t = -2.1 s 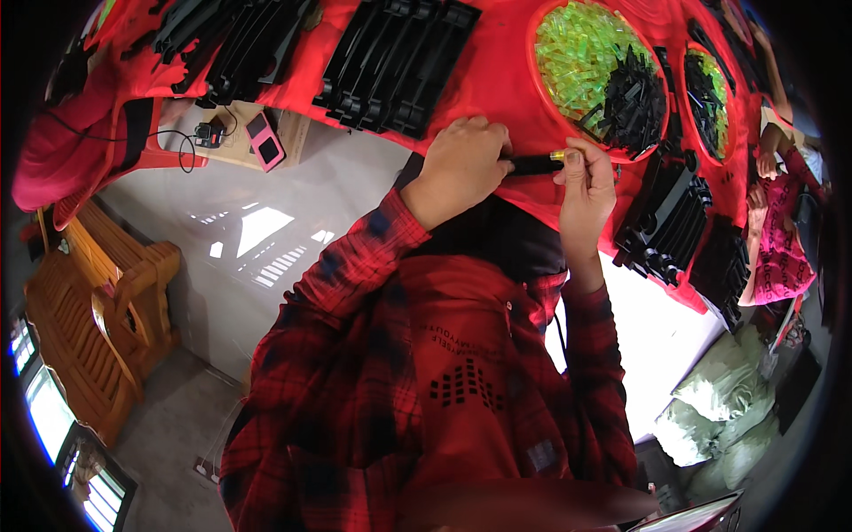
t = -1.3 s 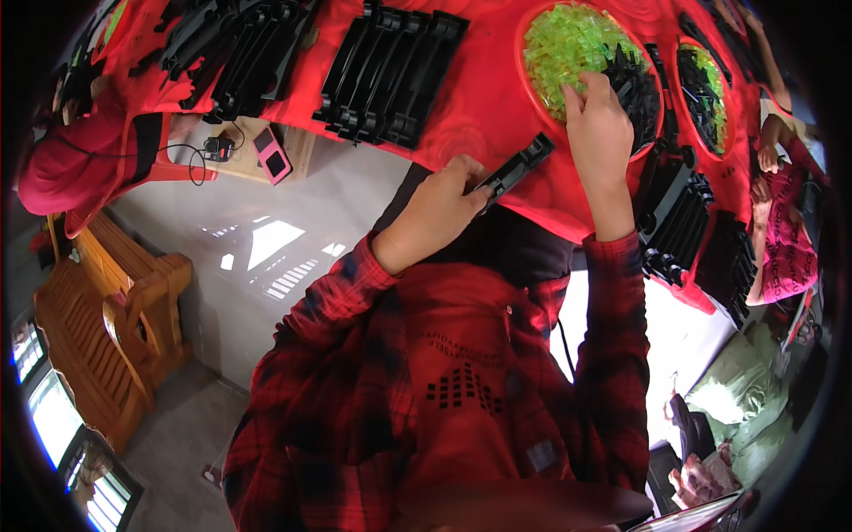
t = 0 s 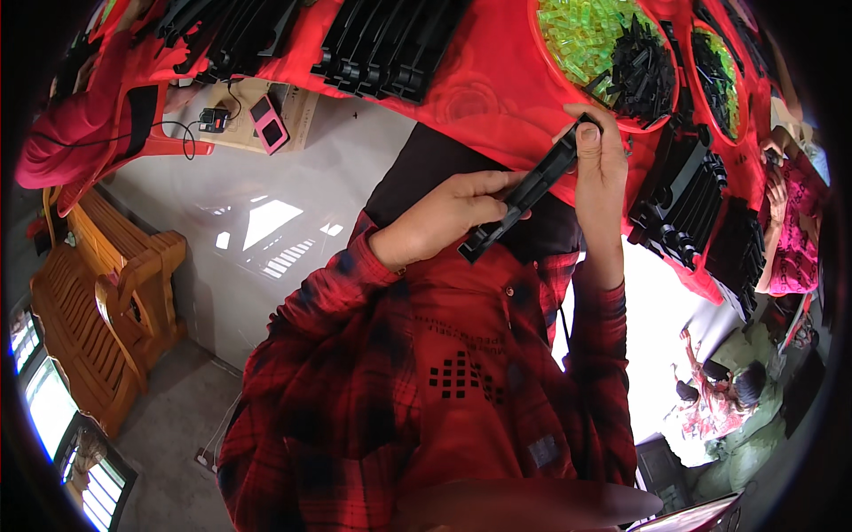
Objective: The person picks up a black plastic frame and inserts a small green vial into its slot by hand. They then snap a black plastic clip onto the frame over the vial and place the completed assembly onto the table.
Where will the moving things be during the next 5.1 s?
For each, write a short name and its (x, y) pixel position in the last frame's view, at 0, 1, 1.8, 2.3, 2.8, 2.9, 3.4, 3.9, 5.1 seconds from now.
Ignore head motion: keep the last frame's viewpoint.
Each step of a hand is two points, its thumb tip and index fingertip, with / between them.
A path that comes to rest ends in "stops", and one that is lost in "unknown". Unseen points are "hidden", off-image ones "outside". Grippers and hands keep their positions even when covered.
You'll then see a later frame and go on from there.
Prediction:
long black plastic frame: (530, 190) (546, 192) (543, 214) (542, 236) (550, 207) (546, 208) (527, 209) (530, 169) (532, 137)
left hand: (506, 212)/(532, 184) (523, 202)/(522, 202) (529, 226)/(511, 225) (530, 247)/(511, 243) (525, 224)/(533, 215) (520, 225)/(529, 215) (506, 191)/(534, 205) (516, 217)/(520, 170) (520, 154)/(531, 120)
right hand: (585, 122)/(568, 110) (586, 160)/(583, 139) (571, 199)/(581, 170) (552, 229)/(571, 206) (601, 185)/(595, 162) (597, 181)/(592, 159) (597, 156)/(585, 141) (591, 138)/(578, 127) (592, 115)/(591, 101)

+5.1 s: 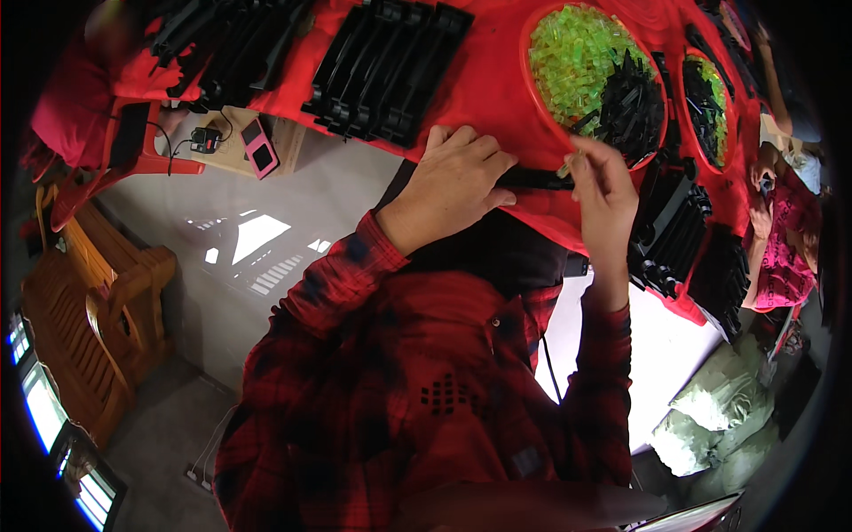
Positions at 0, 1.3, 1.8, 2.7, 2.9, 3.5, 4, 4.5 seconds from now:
long black plastic frame: (516, 178) (520, 177) (521, 177) (519, 175) (524, 175) (518, 193) (510, 195) (514, 182)
small green vial: (564, 169) (536, 177) (535, 177) (535, 173) (571, 182) hidden hidden (568, 193)
left hand: (504, 195)/(516, 162) (508, 172)/(509, 163) (507, 170)/(506, 164) (510, 169)/(508, 162) (513, 172)/(508, 164) (489, 203)/(508, 178) (498, 203)/(525, 161) (499, 189)/(516, 159)
right hand: (576, 158)/(576, 143) (540, 181)/(547, 174) (540, 182)/(547, 175) (543, 177)/(551, 171) (577, 190)/(583, 184) (535, 214)/(531, 204) (529, 192)/(527, 181) (578, 187)/(579, 176)

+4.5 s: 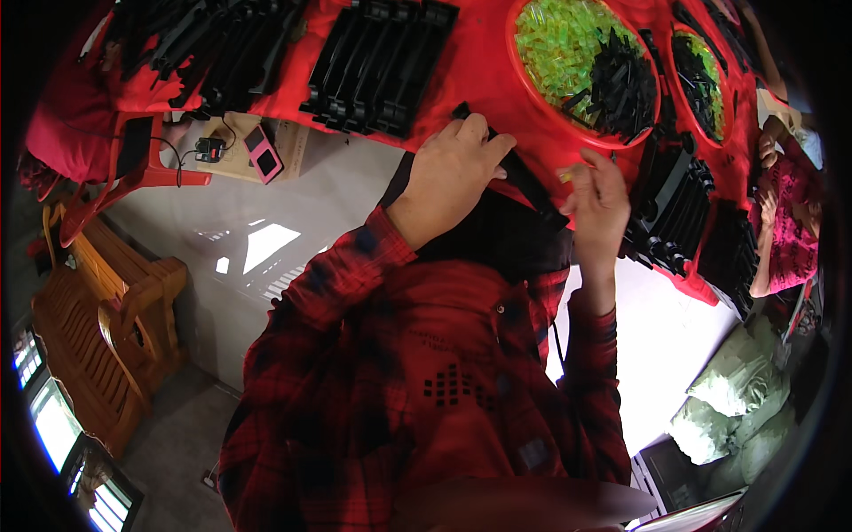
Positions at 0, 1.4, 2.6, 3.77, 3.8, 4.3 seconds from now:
long black plastic frame: (513, 166) (515, 168) (516, 169) (478, 158) (479, 158) (488, 174)
small green vial: (567, 174) (542, 177) (541, 176) (525, 178) (523, 176) (553, 174)
left hand: (498, 174)/(513, 143) (509, 180)/(506, 152) (508, 183)/(505, 155) (482, 194)/(459, 145) (488, 194)/(460, 138) (474, 166)/(472, 110)
right hand: (576, 167)/(576, 157) (545, 181)/(550, 174) (543, 182)/(550, 177) (538, 183)/(538, 172) (535, 182)/(535, 170) (564, 179)/(562, 167)

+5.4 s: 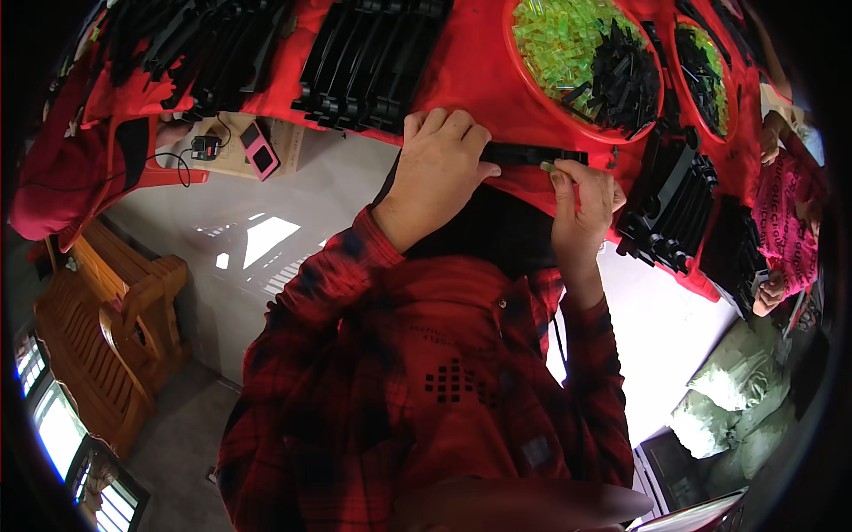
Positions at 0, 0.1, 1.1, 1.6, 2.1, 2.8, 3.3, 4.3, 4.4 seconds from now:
long black plastic frame: (513, 154) (512, 154) (507, 157) (508, 158) (508, 156) (507, 157) (507, 156) (489, 171) (485, 172)
small green vial: (547, 166) (543, 158) (534, 156) (535, 157) (537, 155) (535, 154) (535, 156) hidden hidden
left hand: (492, 170)/(491, 136) (492, 171)/(493, 137) (498, 173)/(498, 143) (499, 173)/(498, 145) (495, 172)/(496, 143) (495, 172)/(496, 143) (496, 171)/(496, 143) (481, 193)/(474, 164) (479, 195)/(470, 166)
right hand: (553, 172)/(558, 164) (551, 164)/(556, 156) (541, 160)/(546, 155) (541, 162)/(544, 155) (545, 158)/(552, 154) (541, 155)/(547, 153) (544, 157)/(550, 154) (585, 75)/(592, 67) (580, 66)/(582, 60)

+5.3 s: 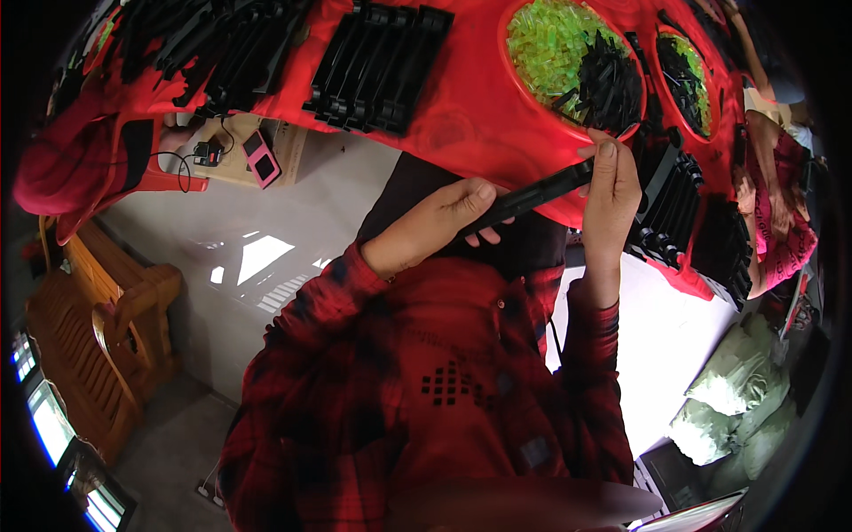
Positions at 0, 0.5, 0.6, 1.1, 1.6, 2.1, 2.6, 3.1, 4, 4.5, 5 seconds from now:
long black plastic frame: (524, 198) (523, 187) (524, 186) (532, 195) (541, 200) (530, 192) (522, 189) (521, 192) (526, 192) (527, 191) (523, 229)
left hand: (496, 197)/(507, 195) (495, 193)/(508, 201) (500, 194)/(510, 200) (482, 176)/(517, 193) (486, 182)/(523, 201) (510, 215)/(523, 193) (495, 202)/(513, 195) (492, 205)/(508, 200) (493, 205)/(509, 199) (490, 206)/(510, 196) (515, 218)/(542, 177)
right hand: (603, 144)/(590, 138) (535, 208)/(557, 181) (525, 213)/(547, 176) (524, 215)/(544, 175) (534, 213)/(546, 175) (517, 220)/(539, 173) (515, 217)/(530, 183) (514, 219)/(528, 188) (518, 222)/(533, 190) (515, 224)/(535, 191) (522, 233)/(519, 203)

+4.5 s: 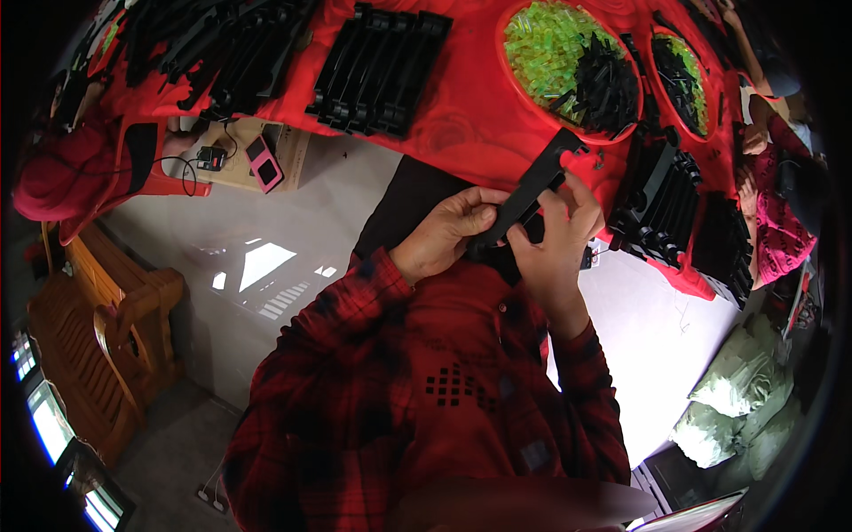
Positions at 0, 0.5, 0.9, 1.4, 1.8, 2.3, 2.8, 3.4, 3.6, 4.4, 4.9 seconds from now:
long black plastic frame: (527, 192) (523, 228) (543, 226) (493, 155) (507, 169) (513, 177) (512, 176) (506, 176) (501, 172) (495, 112) (443, 41)
left hand: (490, 206)/(510, 197) (516, 218)/(541, 177) (508, 222)/(534, 183) (467, 167)/(507, 164) (481, 175)/(515, 173) (494, 188)/(516, 182) (496, 193)/(514, 185) (483, 177)/(501, 172) (478, 172)/(496, 168) (478, 123)/(495, 124) (426, 57)/(453, 54)
right hand: (515, 225)/(535, 192) (522, 232)/(518, 203) (537, 233)/(519, 199) (557, 209)/(561, 188) (515, 209)/(541, 162) (511, 213)/(535, 158) (510, 211)/(530, 161) (500, 201)/(522, 162) (496, 196)/(515, 156) (512, 151)/(519, 97) (463, 94)/(470, 50)

